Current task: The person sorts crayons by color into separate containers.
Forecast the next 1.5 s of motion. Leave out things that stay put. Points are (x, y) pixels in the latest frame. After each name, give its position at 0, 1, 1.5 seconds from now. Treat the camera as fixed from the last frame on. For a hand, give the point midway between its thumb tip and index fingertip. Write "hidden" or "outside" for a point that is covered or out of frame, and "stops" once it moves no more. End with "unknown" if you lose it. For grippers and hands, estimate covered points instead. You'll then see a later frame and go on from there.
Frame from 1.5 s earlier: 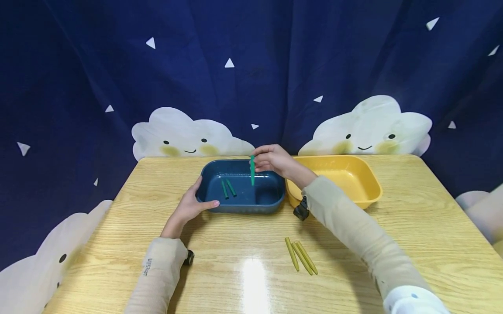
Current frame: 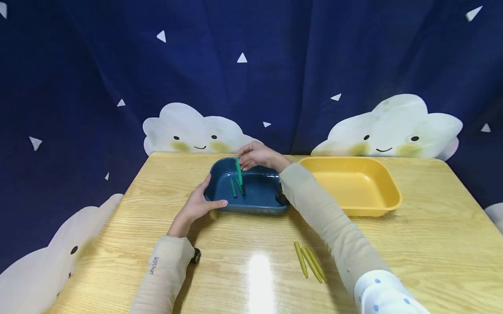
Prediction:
green crayon: (239, 172) (238, 187) (238, 187)
right hand: (239, 160) (239, 171) (241, 159)

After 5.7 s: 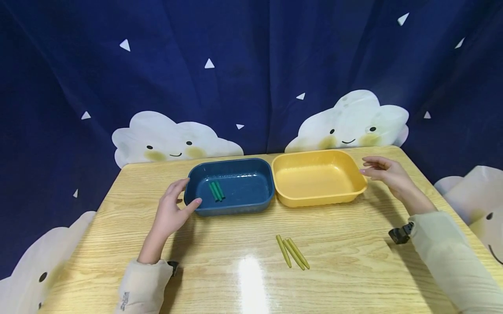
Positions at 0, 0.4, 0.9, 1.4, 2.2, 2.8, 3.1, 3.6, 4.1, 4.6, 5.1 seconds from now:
yellow crayon: (284, 251) (284, 251) (284, 251) (284, 251) (283, 251) (284, 251) (288, 238) (288, 217) (292, 199) (302, 181) (313, 169)
left hand: (197, 189) (215, 197) (243, 206) (273, 221) (280, 243) (277, 241) (281, 228) (287, 200) (292, 183) (302, 165) (313, 154)
right hand: (362, 165) (358, 171) (357, 175) unknown

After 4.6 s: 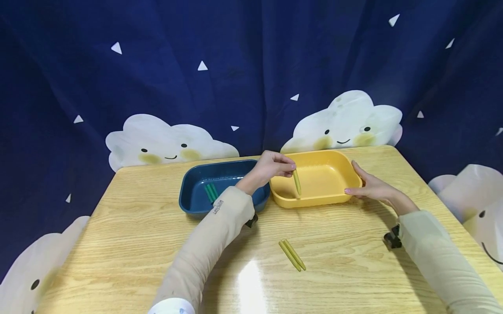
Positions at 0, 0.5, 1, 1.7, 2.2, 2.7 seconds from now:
yellow crayon: (297, 182) (308, 170) (316, 163) (320, 163) (316, 174) (314, 180)
left hand: (297, 166) (308, 155) (316, 150) (321, 151) (315, 162) (318, 157)

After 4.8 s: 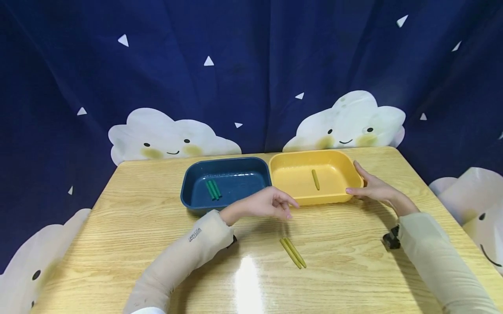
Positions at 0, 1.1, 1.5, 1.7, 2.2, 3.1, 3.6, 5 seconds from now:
yellow crayon: (296, 252) (296, 252) (294, 251) (294, 251) (296, 250) (307, 221) (310, 210) (331, 163)
left hand: (295, 214) (290, 244) (286, 246) (286, 246) (289, 245) (299, 218) (303, 208) (321, 160)

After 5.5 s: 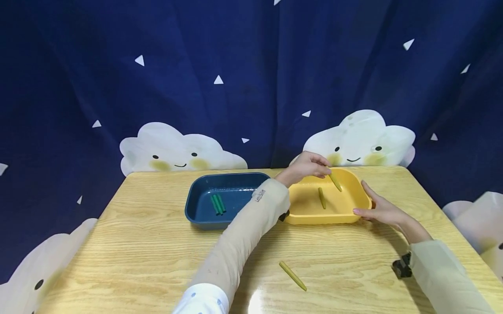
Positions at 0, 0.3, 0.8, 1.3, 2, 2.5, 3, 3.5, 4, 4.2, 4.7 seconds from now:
yellow crayon: (335, 181) (333, 184) (332, 182) (340, 199) stops
left hand: (332, 169) (332, 169) (333, 169) (329, 176) (332, 173) (328, 184) (323, 206) (313, 229) (298, 255) (292, 264) (287, 268)

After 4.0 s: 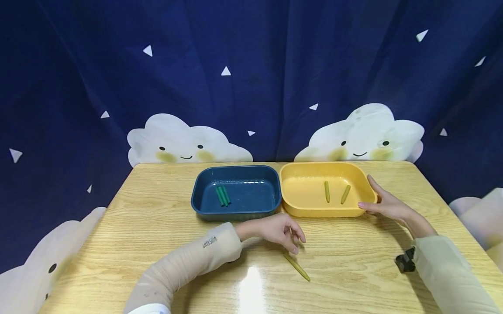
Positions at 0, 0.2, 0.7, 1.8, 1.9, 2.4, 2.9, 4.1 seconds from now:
yellow crayon: (297, 267) (297, 267) (297, 266) (317, 218) (316, 211) (320, 183) (332, 170) (332, 189)
left hand: (303, 248) (296, 257) (292, 260) (316, 204) (317, 198) (323, 171) (335, 159) (334, 178)

